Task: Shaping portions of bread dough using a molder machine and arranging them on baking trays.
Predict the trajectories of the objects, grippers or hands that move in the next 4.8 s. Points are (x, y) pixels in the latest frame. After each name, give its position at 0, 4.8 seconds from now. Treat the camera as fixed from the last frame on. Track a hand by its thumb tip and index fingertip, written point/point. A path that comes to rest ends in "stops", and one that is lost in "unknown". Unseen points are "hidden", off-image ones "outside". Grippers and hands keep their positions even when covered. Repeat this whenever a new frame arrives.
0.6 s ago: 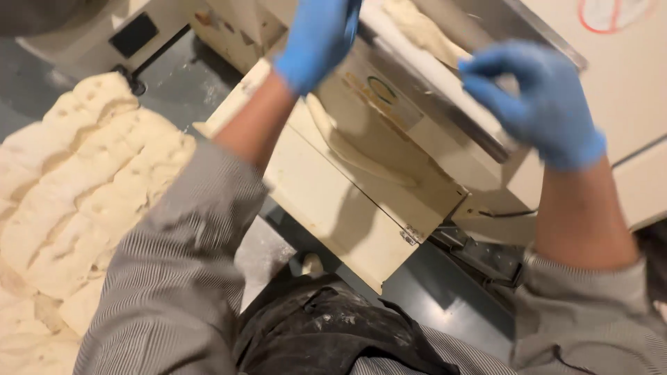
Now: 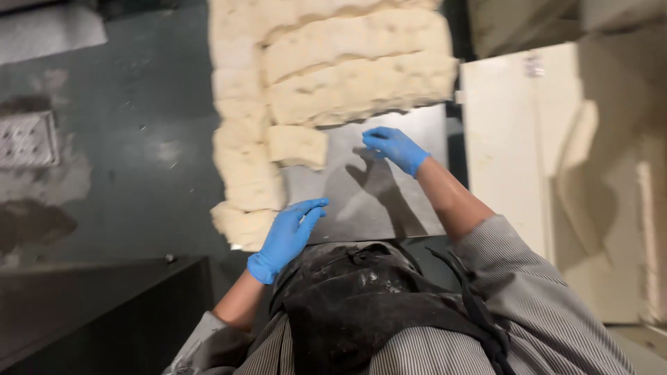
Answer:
left hand: (319, 212)/(326, 203) (610, 282)/(628, 230)

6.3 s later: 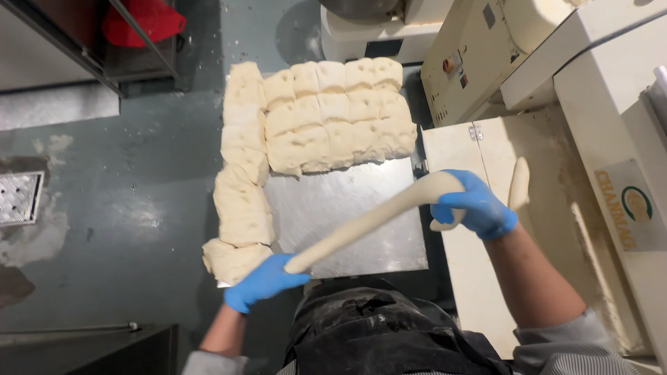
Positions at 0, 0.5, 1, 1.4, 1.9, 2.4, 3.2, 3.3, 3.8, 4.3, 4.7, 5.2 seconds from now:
hand-rolled long dough rope: (375, 217) (342, 209) (345, 214) (345, 224) (331, 215) (334, 232) (346, 234) (340, 214) (338, 202) (326, 191) (337, 209) (342, 202)
left hand: (308, 281)/(309, 272) (326, 192)/(321, 182) (341, 225)/(316, 197) (322, 240)/(308, 221) (286, 233)/(275, 222) (330, 252)/(322, 227) (334, 256)/(316, 223) (329, 237)/(310, 208) (324, 215)/(310, 191) (312, 184)/(289, 166) (325, 231)/(309, 203) (325, 211)/(309, 212)
right hand: (441, 199)/(425, 191) (328, 178)/(326, 166) (347, 210)/(354, 175) (373, 220)/(373, 195) (370, 210)/(377, 193) (335, 241)/(333, 212) (365, 240)/(371, 208) (360, 219)/(365, 190) (360, 196)/(365, 171) (343, 169)/(355, 144) (362, 209)/(364, 184) (363, 175)/(367, 165)

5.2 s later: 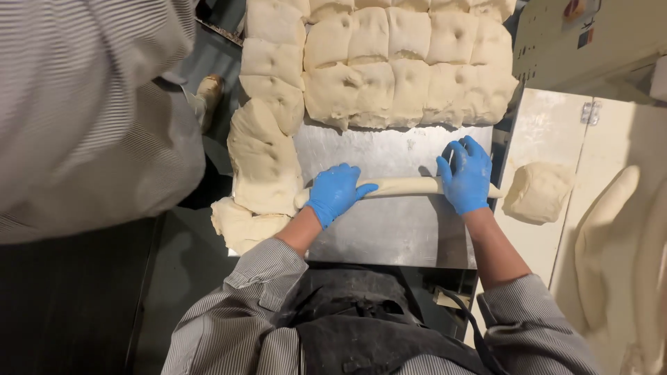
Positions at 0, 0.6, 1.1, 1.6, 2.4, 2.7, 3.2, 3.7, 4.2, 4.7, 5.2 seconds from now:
hand-rolled long dough rope: (398, 186) (393, 189) (387, 219) (388, 202) (402, 170) (398, 194) (394, 306) outside outside outside outside
left hand: (374, 190)/(354, 182) (375, 165)/(362, 150) (365, 247)/(370, 215) (367, 216)/(351, 177) (363, 164)/(337, 142) (328, 205)/(328, 185) (362, 274)/(375, 246) outside outside outside outside
right hand: (438, 163)/(448, 153) (418, 162)/(435, 138) (406, 238)/(413, 203) (419, 200)/(438, 167) (439, 138)/(456, 122) (439, 203)/(451, 177) (413, 347)/(405, 319) outside outside outside outside

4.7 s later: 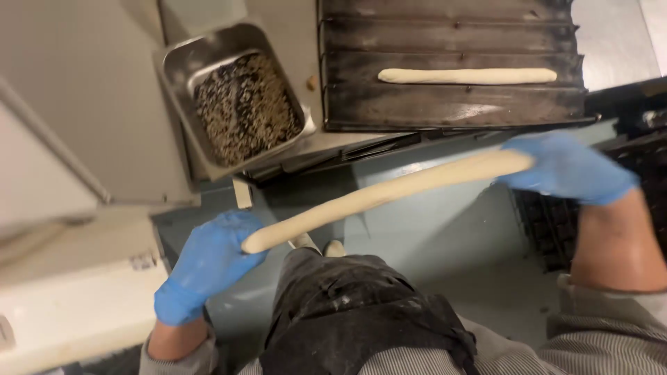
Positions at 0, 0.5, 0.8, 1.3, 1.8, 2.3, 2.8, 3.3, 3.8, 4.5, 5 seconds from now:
hand-rolled long dough rope: (388, 191) (493, 100) (486, 124) (407, 91) stops
long dough rope: outside outside outside outside outside (19, 215) (152, 265) (357, 168) (493, 104) (468, 92) (468, 92)
left hand: (266, 241)/(267, 230) (390, 118)/(393, 106) (383, 121)/(391, 110) (397, 114)/(396, 95) (77, 215)/(93, 213) outside (102, 292)/(135, 257) (265, 192)/(267, 185) (398, 91)/(394, 72) (404, 110)/(409, 108) (337, 186)/(336, 184)
right hand: (500, 177)/(494, 157) (553, 123)/(550, 116) (559, 152)/(556, 134) (470, 105)/(468, 96) (303, 153)/(300, 149) (239, 183)/(243, 176) (159, 252)/(131, 208) (473, 169)/(469, 160) (592, 136)/(593, 131) (569, 127)/(570, 125) (416, 115)/(422, 124)

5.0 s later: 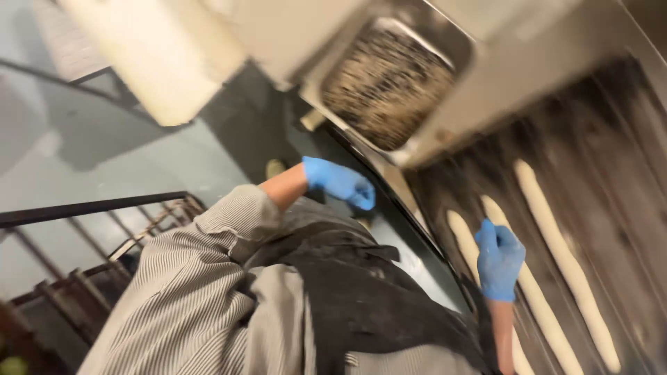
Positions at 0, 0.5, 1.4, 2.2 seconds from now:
long dough rope: hidden outside (180, 136) (482, 277)
left hand: (368, 201)/(368, 198) outside (107, 119)/(168, 132) (433, 218)/(442, 211)
right hand: (485, 227)/(479, 237) (293, 144)/(302, 152) (177, 148)/(188, 102) (500, 358)/(512, 363)

